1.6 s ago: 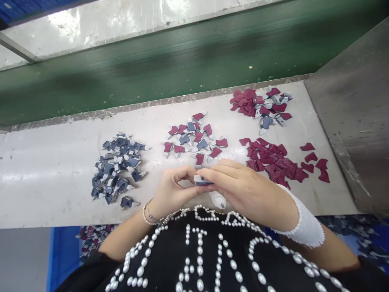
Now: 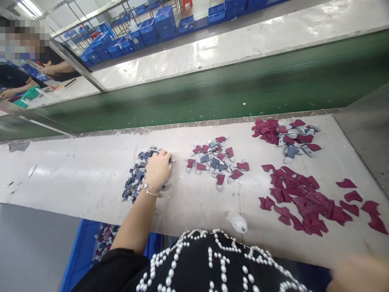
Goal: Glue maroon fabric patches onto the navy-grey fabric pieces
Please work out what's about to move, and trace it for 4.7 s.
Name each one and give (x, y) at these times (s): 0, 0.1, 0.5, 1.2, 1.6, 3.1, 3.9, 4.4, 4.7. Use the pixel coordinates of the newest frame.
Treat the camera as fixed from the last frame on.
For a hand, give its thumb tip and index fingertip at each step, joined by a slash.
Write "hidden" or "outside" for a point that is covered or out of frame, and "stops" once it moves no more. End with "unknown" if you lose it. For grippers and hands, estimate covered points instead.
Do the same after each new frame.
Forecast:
translucent glue bottle: (238, 222) (238, 222) (236, 212) (277, 218) (267, 217) (269, 224) (274, 234) (281, 237) (286, 231)
navy-grey piece: hidden hidden (204, 183) (225, 199) stops
left hand: (169, 162)/(174, 158) (173, 161)/(174, 160) (208, 181)/(207, 169) (239, 218)/(226, 194) (235, 218)/(226, 194) (230, 214)/(228, 194) (229, 215)/(228, 196) (233, 209)/(225, 191) (233, 209)/(224, 190)

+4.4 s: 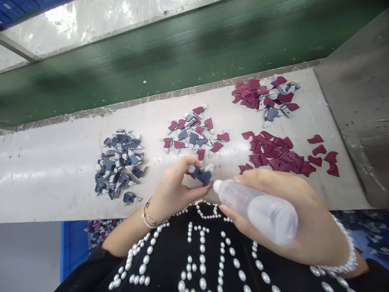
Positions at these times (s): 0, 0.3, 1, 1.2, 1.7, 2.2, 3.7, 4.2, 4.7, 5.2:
translucent glue bottle: (258, 210) (264, 204) (262, 204) (270, 207) (266, 191) (209, 199) stops
navy-grey piece: (202, 174) (203, 175) (204, 177) (203, 176) (187, 172) (186, 159) (202, 161) (204, 155) stops
maroon patch: hidden hidden hidden hidden hidden hidden (212, 169) (206, 160) (206, 159) (206, 163)
left hand: (212, 185)/(201, 169) (212, 185)/(201, 168) (214, 188)/(203, 170) (214, 188)/(203, 170) (205, 192)/(188, 167) (190, 165)/(183, 155) (205, 168)/(198, 159) (204, 165)/(202, 157) (207, 166)/(205, 158) (207, 170)/(203, 162)
right hand: (226, 203)/(246, 206) (228, 198)/(257, 203) (226, 201)/(253, 200) (229, 203)/(255, 202) (259, 209)/(256, 180) (219, 195)/(207, 182) (214, 167)/(214, 165) (210, 157)/(215, 158) (209, 157)/(217, 157) (212, 154)/(205, 154)

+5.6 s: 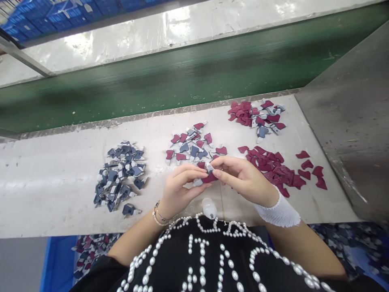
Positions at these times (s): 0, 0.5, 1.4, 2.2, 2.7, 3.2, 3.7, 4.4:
navy-grey piece: (206, 172) (208, 175) (210, 186) (208, 191) (208, 195) (209, 191) stops
maroon patch: (209, 178) (210, 181) (212, 193) hidden hidden hidden hidden hidden
left hand: (210, 185)/(208, 176) (211, 188)/(209, 179) (209, 200)/(214, 190) (207, 200)/(208, 182) (207, 201)/(209, 193) (210, 199)/(211, 187) (208, 193)/(213, 189) (214, 201)/(203, 206)
right hand: (212, 170)/(209, 172) (213, 173)/(211, 178) (218, 188)/(218, 191) (218, 197)/(205, 188) (225, 198)/(212, 197) (223, 196)/(217, 199) (213, 195)/(212, 191) (205, 196)/(227, 201)

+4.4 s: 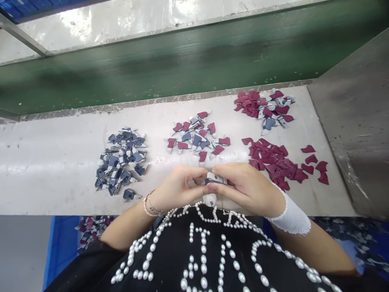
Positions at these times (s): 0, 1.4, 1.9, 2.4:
left hand: (215, 188)/(204, 193) (212, 192)/(217, 184) (213, 193)/(217, 187) (214, 191)/(219, 180)
right hand: (207, 183)/(229, 188) (224, 187)/(216, 186) (224, 188)/(216, 185) (225, 185)/(223, 192)

